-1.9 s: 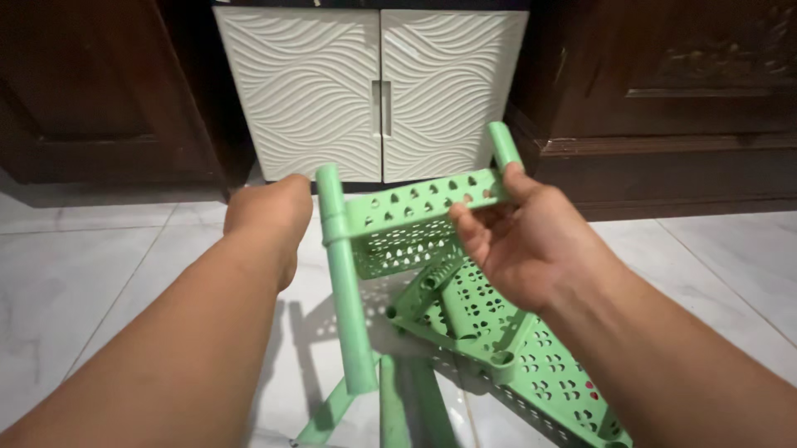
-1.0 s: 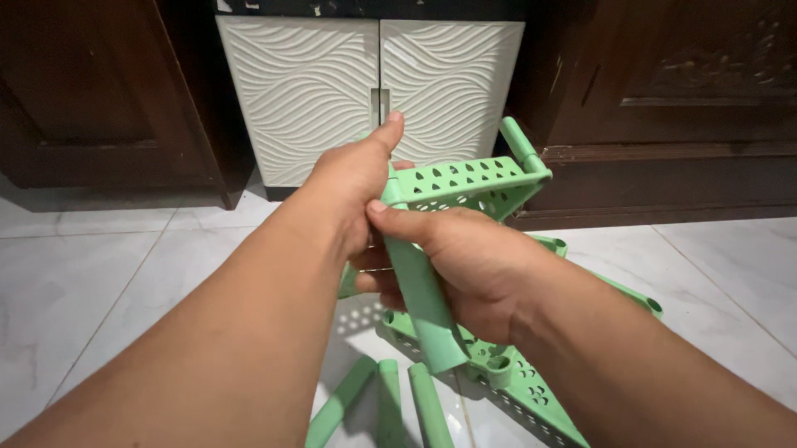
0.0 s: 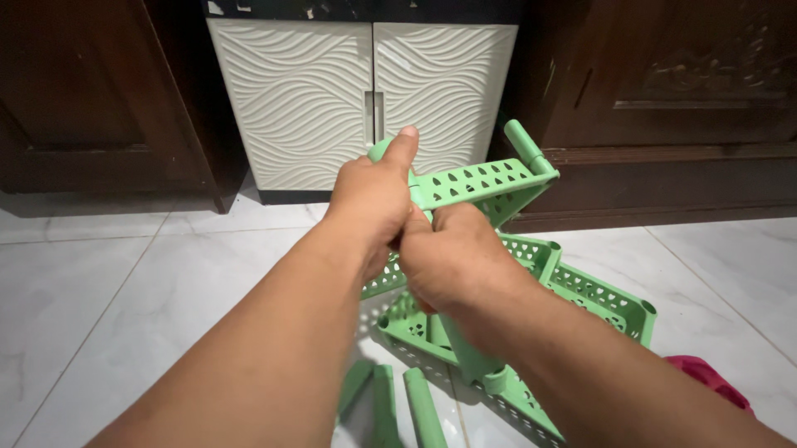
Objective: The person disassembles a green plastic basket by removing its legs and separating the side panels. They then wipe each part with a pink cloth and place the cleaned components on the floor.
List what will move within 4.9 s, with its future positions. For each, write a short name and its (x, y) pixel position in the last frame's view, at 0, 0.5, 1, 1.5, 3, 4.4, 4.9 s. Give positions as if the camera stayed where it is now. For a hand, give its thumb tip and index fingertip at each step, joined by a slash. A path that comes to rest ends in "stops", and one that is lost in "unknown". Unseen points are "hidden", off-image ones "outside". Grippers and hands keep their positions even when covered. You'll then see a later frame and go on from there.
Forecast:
green perforated plastic tray: (442, 212) (447, 196) (450, 200) (436, 206) (449, 212) (402, 219) (300, 224)
long green plastic tube leg: (455, 317) (438, 295) (459, 318) (463, 300) (438, 303) (444, 266) (472, 287)
short green plastic foot: (381, 149) (375, 138) (379, 149) (377, 137) (387, 171) (386, 125) (410, 113)
left hand: (409, 130)/(418, 168) (404, 115)/(411, 162) (406, 130)/(420, 165) (403, 126)/(406, 168) (391, 137)/(420, 180) (396, 81)/(409, 133) (445, 103)/(402, 136)
right hand: (399, 204)/(407, 260) (396, 191)/(375, 237) (403, 211)/(407, 260) (399, 194)/(395, 243) (421, 206)/(385, 244) (400, 174)/(397, 214) (424, 185)/(419, 232)

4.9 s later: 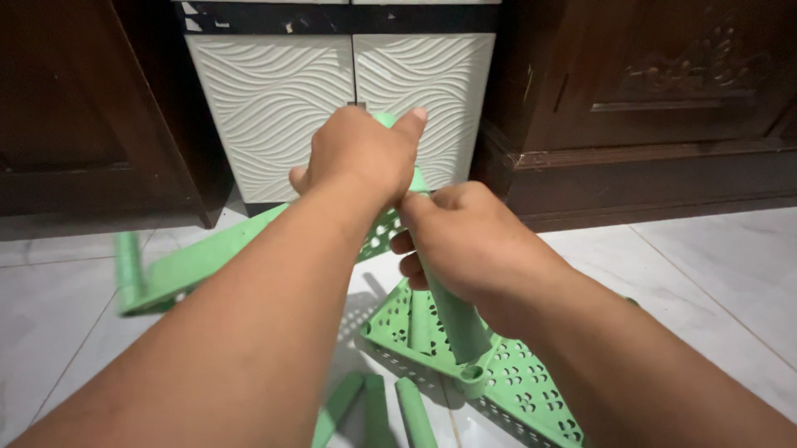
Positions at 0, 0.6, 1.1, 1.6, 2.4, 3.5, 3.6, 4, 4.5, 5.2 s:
green perforated plastic tray: (280, 236) (249, 353) (262, 352) (366, 295) (397, 269) (357, 261) (359, 257) (370, 269) (374, 269) (365, 257)
long green plastic tube leg: (448, 292) (460, 366) (464, 350) (481, 323) (510, 361) (541, 397) stops
short green plastic foot: hidden hidden hidden hidden (481, 254) (434, 234) (438, 224) hidden hidden hidden
short green plastic foot: (386, 122) hidden hidden hidden (376, 175) (309, 345) (315, 345) (320, 353) hidden hidden
short green plastic foot: (128, 259) (81, 371) (87, 371) (130, 382) hidden hidden hidden hidden hidden hidden
left hand: (419, 111)/(380, 145) (389, 223)/(379, 242) (382, 222)/(375, 242) (371, 175)/(348, 201) (392, 207)/(380, 210) (396, 198)/(406, 199) (401, 184)/(412, 207) (443, 198)/(422, 225) (436, 164)/(407, 181) (424, 157)/(401, 173)
right hand: (401, 192)/(399, 239) (389, 257)/(411, 294) (384, 253)/(404, 294) (401, 254)/(436, 288) (512, 305)/(515, 267) (412, 215)/(429, 234) (416, 219)/(444, 228) (428, 222)/(458, 220) (409, 210)/(445, 188) (408, 202)/(419, 165)

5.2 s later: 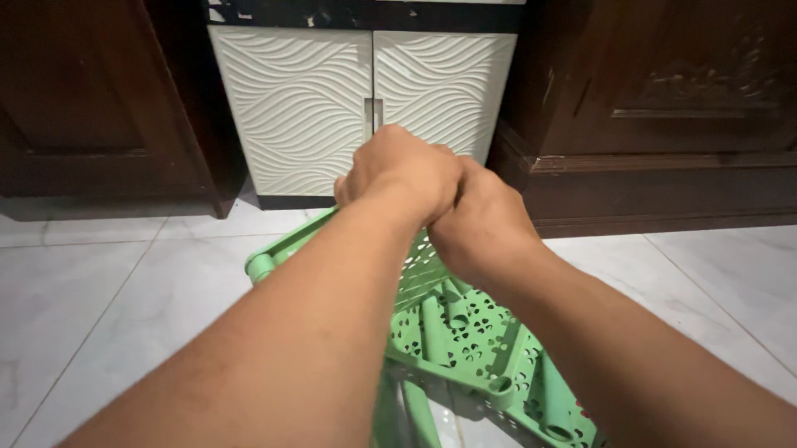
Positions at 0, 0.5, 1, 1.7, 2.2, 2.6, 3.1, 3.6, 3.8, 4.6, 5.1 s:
green perforated plastic tray: (380, 255) (387, 262) (391, 250) (394, 244) (393, 237) (392, 240) (357, 273) (347, 285) (354, 285) (369, 271) (362, 257)
short green plastic foot: hidden (433, 197) (446, 237) (453, 306) hidden hidden hidden hidden hidden hidden hidden
short green plastic foot: hidden hidden (366, 317) (419, 311) (437, 288) (421, 258) (416, 192) (395, 192) (447, 218) (449, 278) (449, 278)
short green plastic foot: hidden hidden hidden (427, 248) (387, 294) (350, 336) (296, 398) (278, 423) (316, 430) (388, 402) (411, 376)
left hand: (445, 158)/(420, 172) (418, 146)/(391, 165) (413, 149)/(413, 157) (412, 183)/(417, 193) (408, 194)/(415, 203) (402, 184)/(395, 207) (395, 134)/(391, 188) (366, 139)/(354, 186) (367, 143)/(382, 182) (380, 187)/(382, 201) (359, 143)/(372, 152)
right hand: (427, 202)/(438, 165) (414, 191)/(436, 163) (423, 248)/(438, 251) (480, 312)/(496, 297) (385, 282)/(409, 250) (389, 261)/(406, 270) (388, 181)/(411, 218) (387, 182)/(394, 209) (449, 222)/(447, 244) (451, 336)/(457, 312) (387, 373)/(394, 351)

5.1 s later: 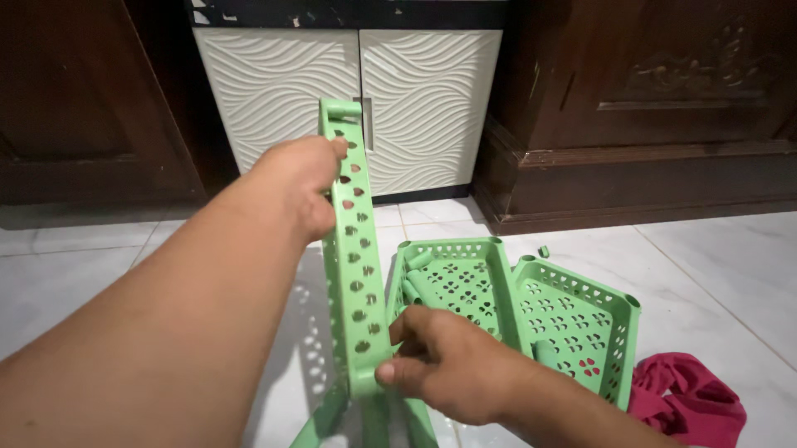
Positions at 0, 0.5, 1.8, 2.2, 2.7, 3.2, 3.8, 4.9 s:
green perforated plastic tray: (351, 255) (367, 219) (354, 255) (372, 260) (390, 254) (379, 261) (382, 271) (363, 219)
short green plastic foot: (401, 371) (429, 211) (400, 192) (422, 196) hidden hidden (464, 194) hidden
short green plastic foot: hidden (312, 300) (298, 342) hidden hidden hidden hidden (411, 298)
green perforated plastic tray: (455, 299) (455, 299) (455, 299) (455, 299) (403, 320) (386, 356) (379, 366) (355, 353)
left hand: (344, 141)/(358, 151) (441, 136)/(416, 166) (403, 146)/(383, 175) (438, 160)/(411, 202) (434, 161)/(429, 176) (456, 154)/(423, 153) (452, 171)/(427, 180) (346, 100)/(359, 109)
right hand: (377, 368)/(384, 347) (432, 168)/(409, 196) (410, 171)/(417, 233) (411, 209)/(432, 227) (435, 192)/(456, 174) (421, 197)/(443, 181) (435, 201)/(445, 189) (466, 305)/(477, 289)

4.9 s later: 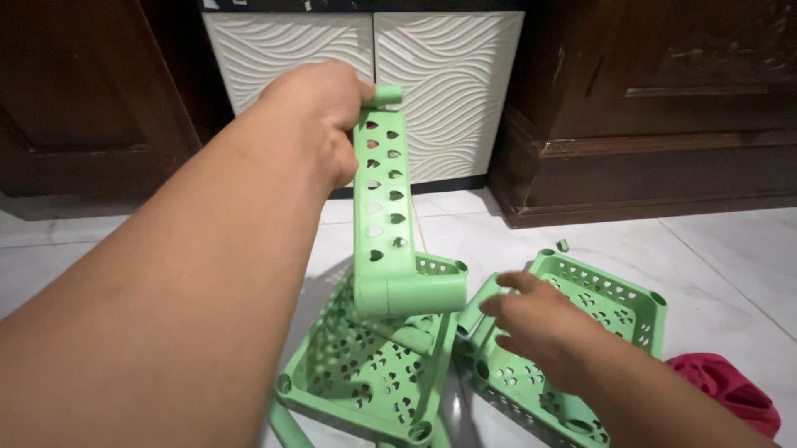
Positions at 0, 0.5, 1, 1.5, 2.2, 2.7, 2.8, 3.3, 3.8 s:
green perforated plastic tray: (380, 212) (381, 209) (396, 254) (364, 273) (387, 283) (321, 320) (310, 320) (308, 314) (306, 315)
short green plastic foot: (430, 294) (427, 287) (443, 200) (450, 184) (463, 203) hidden hidden hidden hidden
left hand: (364, 86)/(377, 96) (363, 88)/(382, 96) (445, 132)/(438, 193) (452, 136)/(433, 182) (452, 151)/(436, 196) (467, 185)/(447, 214) (466, 195)/(446, 214) (467, 193)/(449, 217) (458, 205)/(444, 221)
right hand: (486, 302)/(497, 285) (413, 286)/(421, 289) (438, 176)/(437, 194) (432, 186)/(465, 181) (443, 202)/(464, 195) (453, 237)/(469, 218) (449, 234)/(467, 220) (458, 252)/(461, 232) (442, 237)/(449, 230)

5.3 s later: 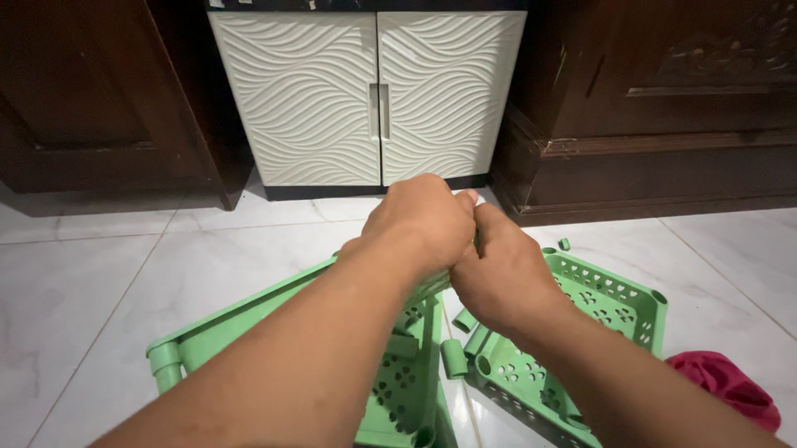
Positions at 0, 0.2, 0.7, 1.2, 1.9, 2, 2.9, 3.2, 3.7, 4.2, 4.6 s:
green perforated plastic tray: (311, 305) (312, 300) (319, 293) (373, 228) (337, 248) (336, 249) (462, 201) (469, 260) (450, 278) (471, 272) (574, 237)
short green plastic foot: hidden hidden (471, 218) (423, 188) (357, 225) (360, 216) (481, 295) (466, 325) (441, 374) stops
left hand: (471, 199)/(448, 218) (474, 200)/(452, 227) (452, 168)/(430, 198) (422, 109)/(402, 146) (357, 135)/(361, 179) (360, 129)/(360, 171) (421, 217)/(414, 218) (424, 290)/(423, 287) (423, 321)/(412, 312) (427, 306)/(423, 300) (506, 252)/(511, 252)
right hand: (451, 212)/(463, 223) (456, 204)/(465, 240) (443, 210)/(456, 225) (419, 152)/(409, 216) (365, 178)/(349, 236) (366, 175)/(350, 235) (484, 299)/(496, 280) (486, 307)/(473, 294) (484, 354)/(473, 339) (519, 351)/(508, 323) (587, 348)/(586, 321)

